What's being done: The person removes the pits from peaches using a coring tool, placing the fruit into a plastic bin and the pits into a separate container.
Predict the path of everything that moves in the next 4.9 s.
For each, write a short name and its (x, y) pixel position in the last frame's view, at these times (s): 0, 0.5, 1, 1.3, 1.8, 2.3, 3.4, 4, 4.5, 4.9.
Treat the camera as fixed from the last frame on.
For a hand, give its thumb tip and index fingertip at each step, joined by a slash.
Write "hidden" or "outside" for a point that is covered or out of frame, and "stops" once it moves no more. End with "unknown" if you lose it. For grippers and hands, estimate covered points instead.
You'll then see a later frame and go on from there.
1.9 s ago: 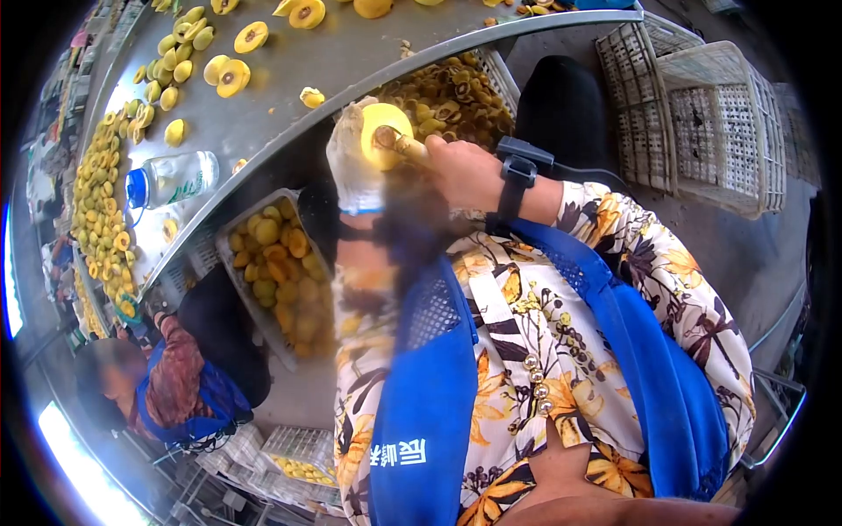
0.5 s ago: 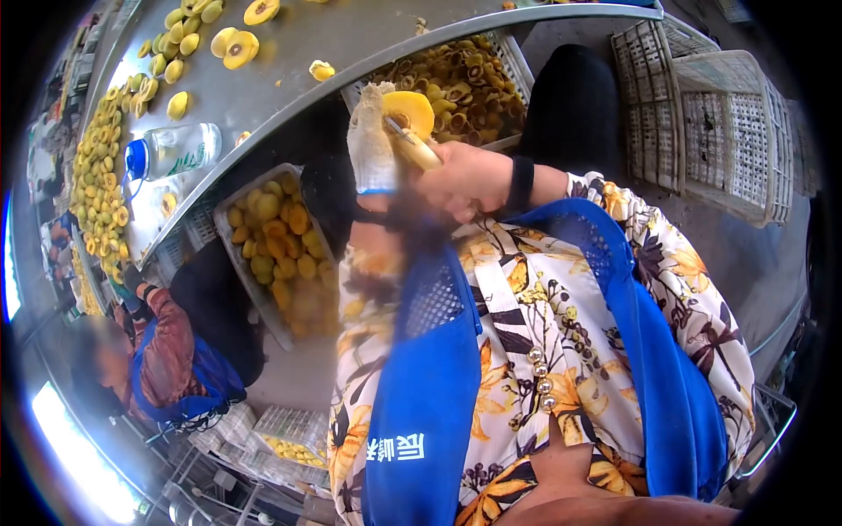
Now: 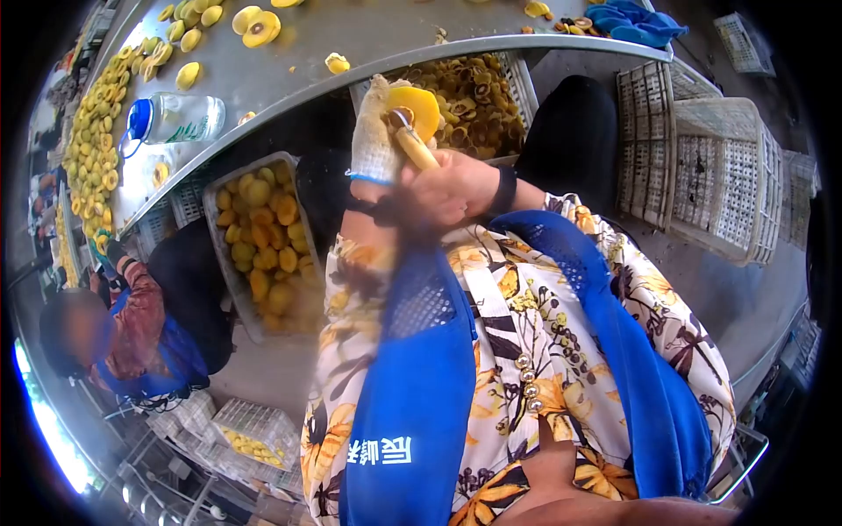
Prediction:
wooden-handled coring tool: (413, 143) (446, 124) (411, 144) (406, 158) (434, 134) (407, 156) (451, 120) (447, 48) (430, 103) (423, 118)
yellow peach half: (410, 114) (363, 120) (379, 126) (397, 127) (363, 121) (389, 117) hidden hidden hidden hidden
yellow peach half: outside outside outside outside outside outside outside (404, 39) (389, 103) (400, 103)
reddish-brown peach pit: (401, 118) (435, 93) hidden hidden hidden hidden hidden hidden hidden hidden
left hand: (374, 87)/(414, 94) (306, 110)/(345, 93) (341, 105)/(356, 99) (371, 106)/(372, 102) (313, 117)/(351, 100) (336, 111)/(369, 96) outside (423, 61)/(403, 8) (357, 89)/(387, 81) (368, 92)/(380, 78)
right hand: (416, 190)/(408, 182) (437, 154)/(449, 142) (421, 170)/(431, 158) (421, 184)/(425, 178) (436, 162)/(440, 160) (410, 184)/(414, 181) (456, 134)/(463, 129) (429, 59)/(429, 55) (427, 124)/(443, 110) (431, 149)/(449, 140)

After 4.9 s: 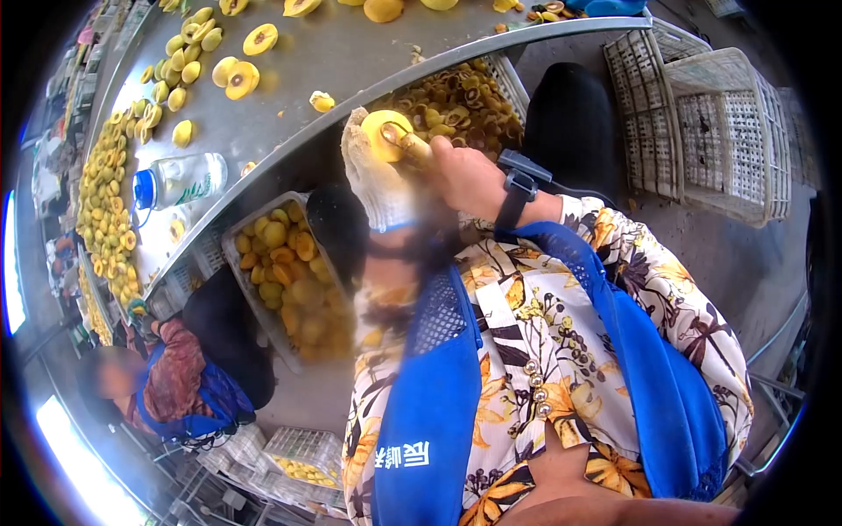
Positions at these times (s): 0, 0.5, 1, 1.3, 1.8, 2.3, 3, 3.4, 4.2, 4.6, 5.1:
wooden-handled coring tool: (413, 145) (415, 155) (415, 145) (417, 161) (417, 170) (419, 172) (429, 178) (447, 155) (485, 124) (491, 145) (444, 144)
yellow peach half: (387, 135) (395, 136) (393, 127) (402, 140) (396, 146) (407, 143) hidden hidden hidden hidden hidden
yellow peach half: (242, 80) (242, 80) (242, 80) (242, 80) (242, 80) (242, 80) (242, 80) (239, 72) (419, 136) (429, 148) (414, 136)
left hand: (353, 133)/(362, 114) (359, 126)/(370, 115) (359, 127)/(366, 114) (379, 119)/(388, 115) (367, 118)/(394, 120) (392, 116)/(402, 119) (243, 225)/(233, 232) (264, 65)/(239, 58) (385, 146)/(414, 121) (390, 133)/(434, 119) (376, 136)/(390, 114)
right hand: (427, 174)/(442, 161) (437, 184)/(443, 173) (434, 175)/(438, 164) (438, 189)/(437, 177) (427, 206)/(419, 201) (428, 209)/(428, 205) (436, 198)/(448, 189) (449, 180)/(457, 173) (458, 155)/(452, 139) (469, 182)/(477, 150) (447, 172)/(460, 157)

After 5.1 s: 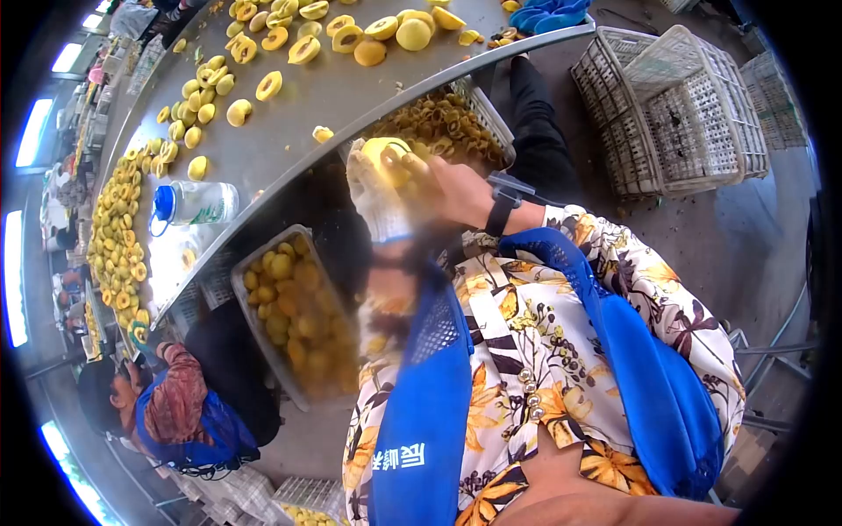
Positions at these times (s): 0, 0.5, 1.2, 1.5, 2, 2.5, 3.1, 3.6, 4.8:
wooden-handled coring tool: (416, 166) (411, 185) (396, 188) (387, 203) (386, 197) (420, 184) (473, 172) (398, 142) (400, 179)
yellow peach half: (387, 159) (398, 161) (385, 164) (381, 173) (374, 170) (284, 277) hidden hidden hidden
orange-yellow peach half: (370, 53) (370, 53) (370, 53) (370, 53) (370, 53) (370, 53) (351, 53) (357, 141) (390, 158)
left hand: (351, 159)/(366, 142) (374, 142)/(385, 137) (351, 145)/(373, 152) (350, 153)/(365, 159) (346, 147)/(361, 154) (259, 263)/(270, 260) (373, 49)/(349, 37) (315, 125)/(348, 113) (357, 135)/(373, 137)
right hand: (420, 191)/(432, 177) (422, 209)/(429, 203) (405, 215)/(404, 213) (395, 231)/(390, 225) (394, 227)/(388, 225) (423, 205)/(417, 201) (471, 187)/(470, 174) (404, 168)/(417, 157) (409, 204)/(410, 196)

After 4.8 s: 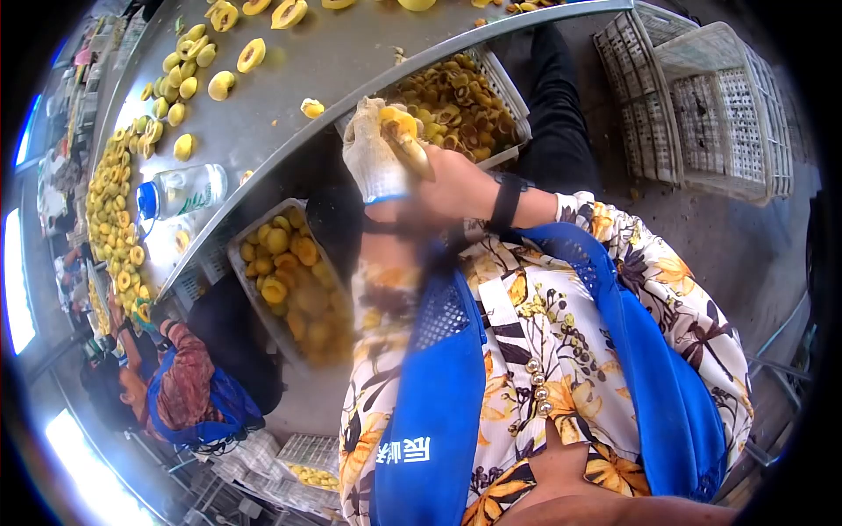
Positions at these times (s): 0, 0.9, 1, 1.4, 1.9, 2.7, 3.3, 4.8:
wooden-handled coring tool: (412, 153) (413, 177) (412, 169) (443, 143) (465, 97) (419, 144) (429, 140) (422, 139)
orange-yellow peach half: (399, 128) (358, 139) (292, 202) hidden hidden hidden hidden hidden
large pale yellow peach half: (417, 3) (417, 3) (417, 3) (417, 3) (366, 24) (395, 130) (408, 122) (391, 126)
left hand: (364, 104)/(382, 106) (329, 124)/(351, 128) (273, 184)/(290, 187) (351, 32)/(321, 18) (338, 3)/(376, 4) (356, 116)/(388, 105) (373, 110)/(395, 95) (336, 121)/(378, 102)
right hand: (421, 180)/(422, 170) (433, 209)/(426, 211) (433, 202)/(433, 203) (444, 161)/(447, 156) (455, 122)/(458, 102) (424, 172)/(436, 158) (431, 167)/(442, 156) (421, 163)/(439, 152)

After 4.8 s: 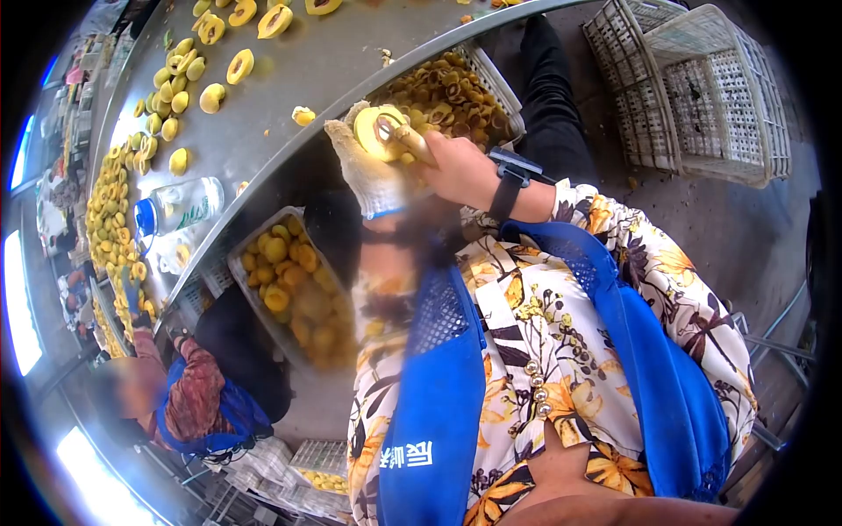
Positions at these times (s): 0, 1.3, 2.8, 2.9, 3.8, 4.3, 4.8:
wooden-handled coring tool: (413, 142) (408, 183) (390, 63) (395, 96) (409, 159) (401, 175) (398, 183)
yellow peach half: outside outside (349, 74) (340, 98) (382, 146) (386, 144) (390, 149)
left hand: (326, 130)/(367, 108) (326, 127)/(361, 127) (305, 86)/(345, 57) (298, 103)/(345, 78) (350, 118)/(386, 117) (342, 126)/(368, 125) (359, 120)/(386, 125)
right hand: (414, 167)/(431, 154) (422, 220)/(420, 218) (371, 89)/(389, 71) (389, 120)/(406, 99) (430, 181)/(433, 171) (416, 208)/(413, 207) (411, 218)/(415, 218)

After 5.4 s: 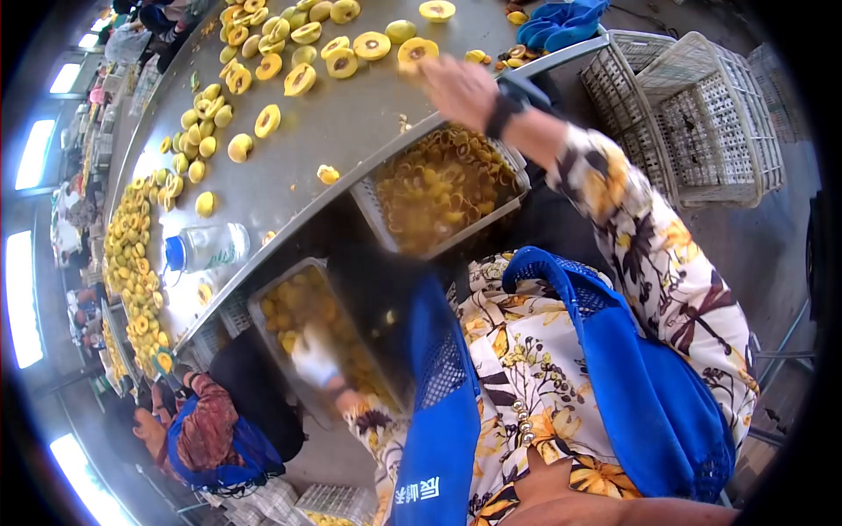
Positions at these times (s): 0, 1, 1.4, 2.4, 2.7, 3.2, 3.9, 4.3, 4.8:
wooden-handled coring tool: (422, 75) (378, 177) (399, 193) (406, 226) (406, 235) (420, 227) hidden hidden (422, 137)
yellow peach half: (417, 54) (340, 181) (366, 194) (397, 196) (393, 204) (316, 246) hidden hidden hidden
yellow peach half: (371, 46) (371, 46) (371, 46) (371, 46) (371, 46) (371, 46) (337, 47) (349, 72) (375, 187)
left hand: (309, 329)/(306, 336) (303, 194)/(336, 160) (330, 196)/(353, 171) (361, 176)/(387, 176) (362, 183)/(386, 182) (287, 246)/(314, 233) (320, 380)/(322, 383) (283, 259)/(286, 244) (334, 179)/(372, 160)
right hand: (428, 90)/(429, 78) (374, 201)/(392, 187) (411, 220)/(421, 205) (425, 252)/(416, 249) (423, 270)/(423, 269) (434, 236)/(439, 233) (378, 60)/(361, 45) (359, 96)/(353, 55) (426, 169)/(435, 140)

